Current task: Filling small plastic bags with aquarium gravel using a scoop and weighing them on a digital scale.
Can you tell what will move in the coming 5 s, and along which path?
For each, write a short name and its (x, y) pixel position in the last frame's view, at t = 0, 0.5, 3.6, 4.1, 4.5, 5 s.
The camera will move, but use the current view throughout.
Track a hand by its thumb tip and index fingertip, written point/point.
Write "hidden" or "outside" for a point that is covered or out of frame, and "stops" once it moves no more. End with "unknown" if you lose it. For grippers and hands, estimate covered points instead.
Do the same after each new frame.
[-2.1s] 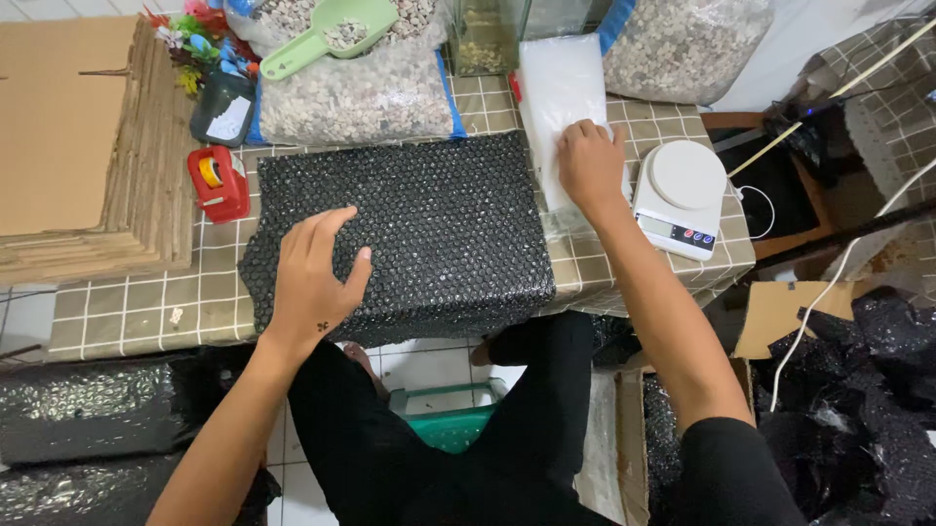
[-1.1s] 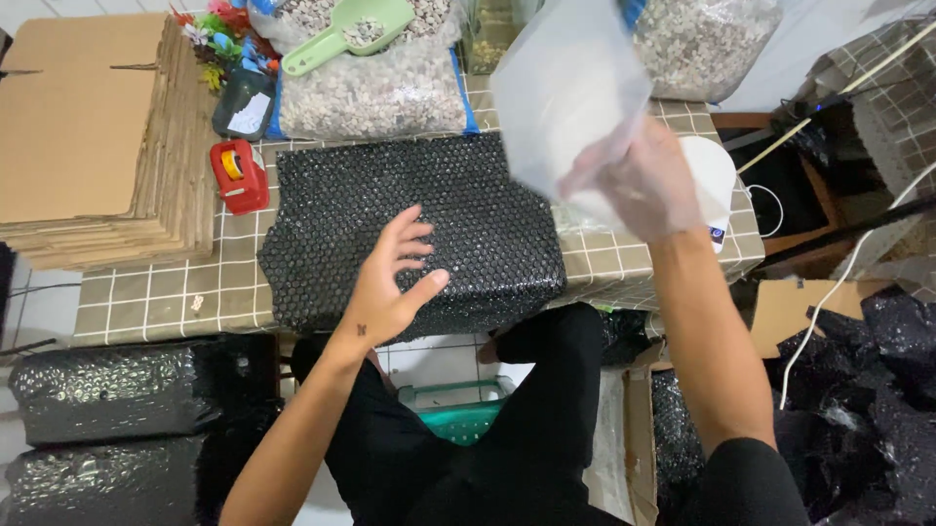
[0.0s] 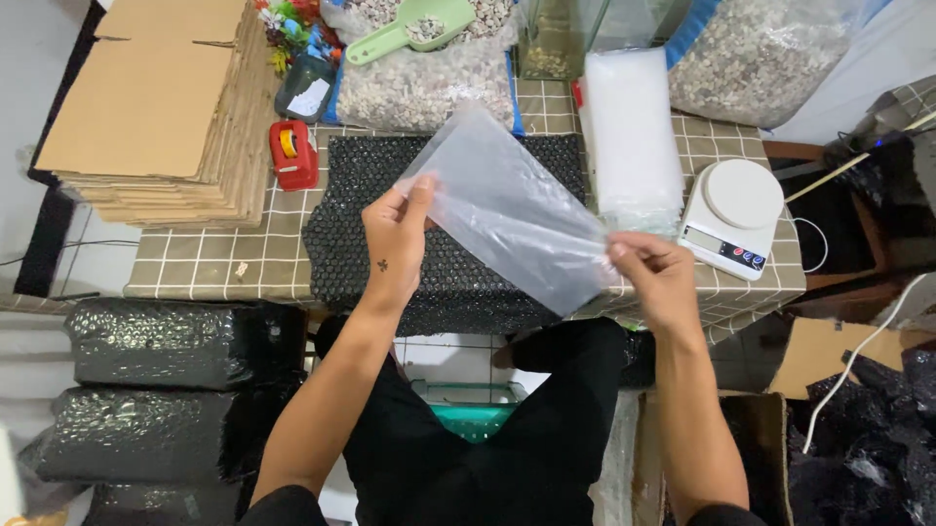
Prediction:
small clear plastic bag: (509, 212) (554, 256) (506, 218) (500, 217) stops
left hand: (429, 177)/(438, 171) (573, 308)/(526, 272) unknown
right hand: (606, 247)/(609, 230) (590, 200)/(597, 188) (560, 245)/(563, 223) (560, 242)/(561, 219) (557, 241)/(559, 217) (556, 242)/(552, 229)

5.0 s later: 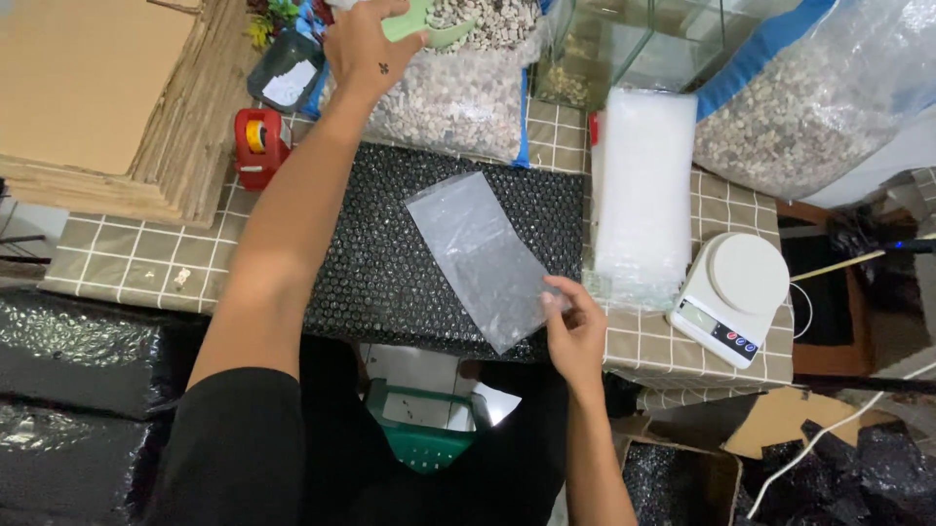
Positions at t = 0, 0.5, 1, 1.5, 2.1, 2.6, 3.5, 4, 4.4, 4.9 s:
small clear plastic bag: (483, 260) (487, 267) (497, 285) (537, 218) (520, 206) (512, 210) (481, 214) (486, 227) (569, 194) (721, 257)
light green plastic scoop: (421, 22) (407, 24) (393, 32) (389, 31) (384, 143) (391, 248) hidden hidden hidden (442, 36)
left hand: (426, 30)/(403, 4) (397, 33)/(371, 18) (378, 39)/(347, 13) (372, 48)/(347, 22) (361, 183)/(339, 139) (357, 298)/(336, 256) unknown
right hand: (546, 296)/(544, 281) (561, 278)/(546, 259) (576, 291)/(524, 308) (608, 245)/(613, 186) (494, 225)/(494, 183) (480, 244)/(482, 186) (516, 184)/(485, 101) (537, 183)/(492, 120) (633, 174)/(631, 86) (841, 229)/(890, 174)

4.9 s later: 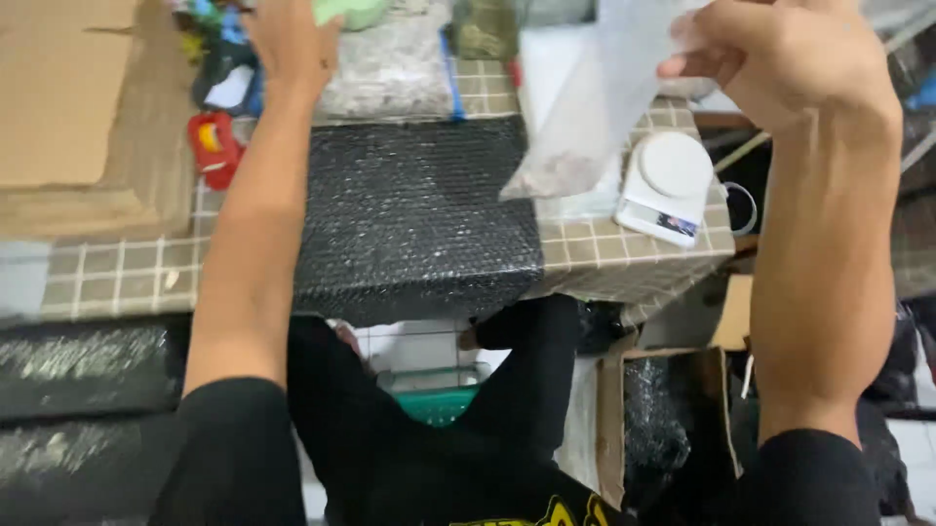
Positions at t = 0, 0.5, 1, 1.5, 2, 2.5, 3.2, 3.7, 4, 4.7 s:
small clear plastic bag: (592, 95) (707, 109) (861, 168) (854, 157) (760, 101) (740, 99) (739, 132) (742, 98) stops
left hand: (335, 23)/outside (384, 48)/outside (663, 250)/(676, 220) (658, 258)/(667, 218) (513, 180)/(535, 168) (401, 171)/(418, 159) stops
right hand: (668, 40)/outside (791, 80)/(819, 3) outside outside (865, 78)/(913, 86) (818, 70)/outside (806, 92)/(799, 95) (813, 52)/(808, 53) (817, 42)/(809, 57) (794, 62)/(819, 59)

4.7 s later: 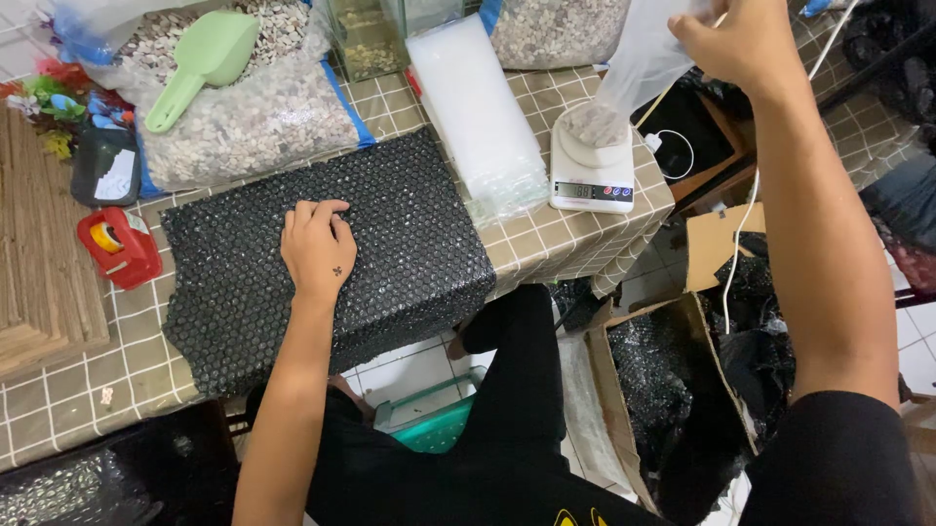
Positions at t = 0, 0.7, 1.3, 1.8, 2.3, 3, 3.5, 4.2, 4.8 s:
small clear plastic bag: (636, 66) (638, 68) (636, 68) (560, 113) (441, 219) (428, 262) (248, 135) (271, 78) (265, 55)
left hand: (333, 218)/(344, 207) (334, 218)/(345, 207) (340, 217)/(346, 209) (448, 264)/(399, 167) (453, 309)/(445, 278) (447, 371)/(461, 322) (290, 185)/(309, 174) (285, 88)/(295, 97) (242, 42)/(275, 44)
right hand: (678, 17)/(700, 9) (692, 25)/(723, 36) outside (612, 15)/(600, 19) (430, 125)/(422, 133) (302, 188)/(289, 181) (381, 174)/(368, 165) (367, 228)/(358, 209) (368, 225)/(358, 208)

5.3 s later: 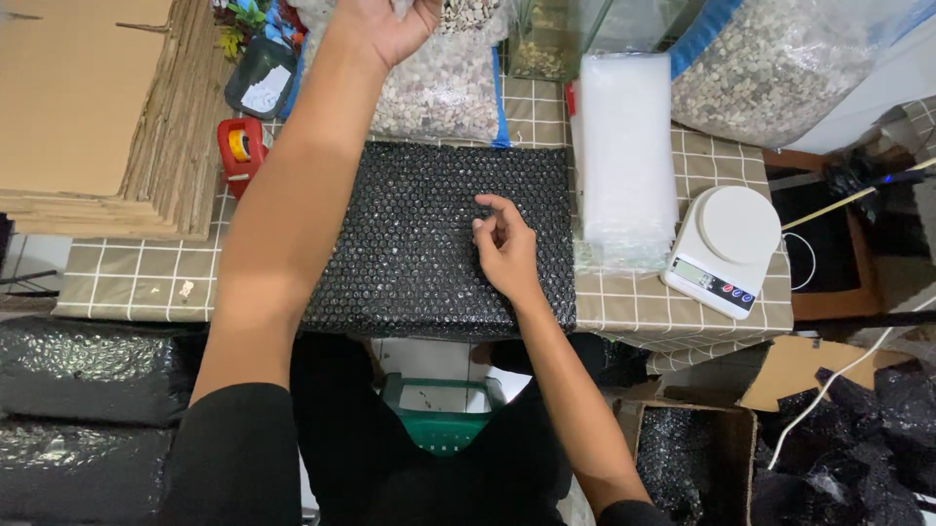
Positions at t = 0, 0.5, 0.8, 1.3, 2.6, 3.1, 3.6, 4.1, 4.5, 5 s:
small clear plastic bag: (407, 7) (429, 55) (447, 93) (505, 220) (927, 216) (856, 188) (844, 182) (851, 188) (854, 193) (838, 183)
right hand: (482, 222)/(477, 202) (475, 221)/(469, 205) (499, 187)/(469, 189) (539, 147)/(514, 123) outside outside (921, 148)/(905, 146) (911, 173)/(923, 139) outside (869, 177)/(839, 189)

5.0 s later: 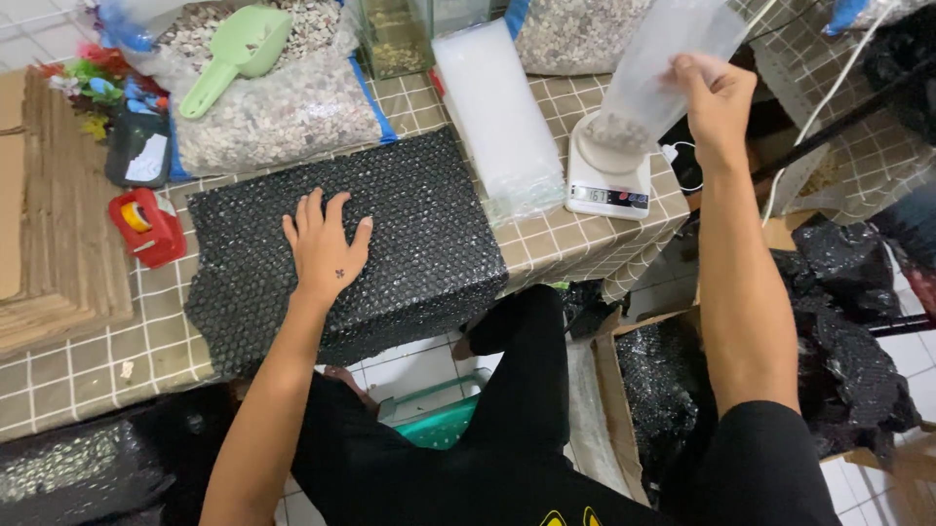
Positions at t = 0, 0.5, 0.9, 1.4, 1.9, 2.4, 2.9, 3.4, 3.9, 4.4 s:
small clear plastic bag: (661, 70) (523, 101) (327, 133) (259, 66) (277, 46) (241, 8) (249, 19) (331, 96) (493, 153) (690, 63)
left hand: (366, 217)/(346, 196) (462, 242)/(434, 151) (373, 222)/(390, 211) (270, 87)/(278, 97) (262, 45)/(285, 57) (220, 0)/(240, 11) (251, 17)/(263, 30) (359, 161)/(371, 174) (473, 229)/(478, 199) (374, 199)/(345, 150)
right hand: (679, 57)/(664, 75) (529, 65)/(517, 80) (379, 96)/(368, 87) (353, 228)/(346, 218) (349, 237)/(342, 228) (349, 237)/(340, 228) (346, 243)/(339, 229) (379, 178)/(363, 189) (486, 118)/(478, 129) (717, 10)/(688, 44)

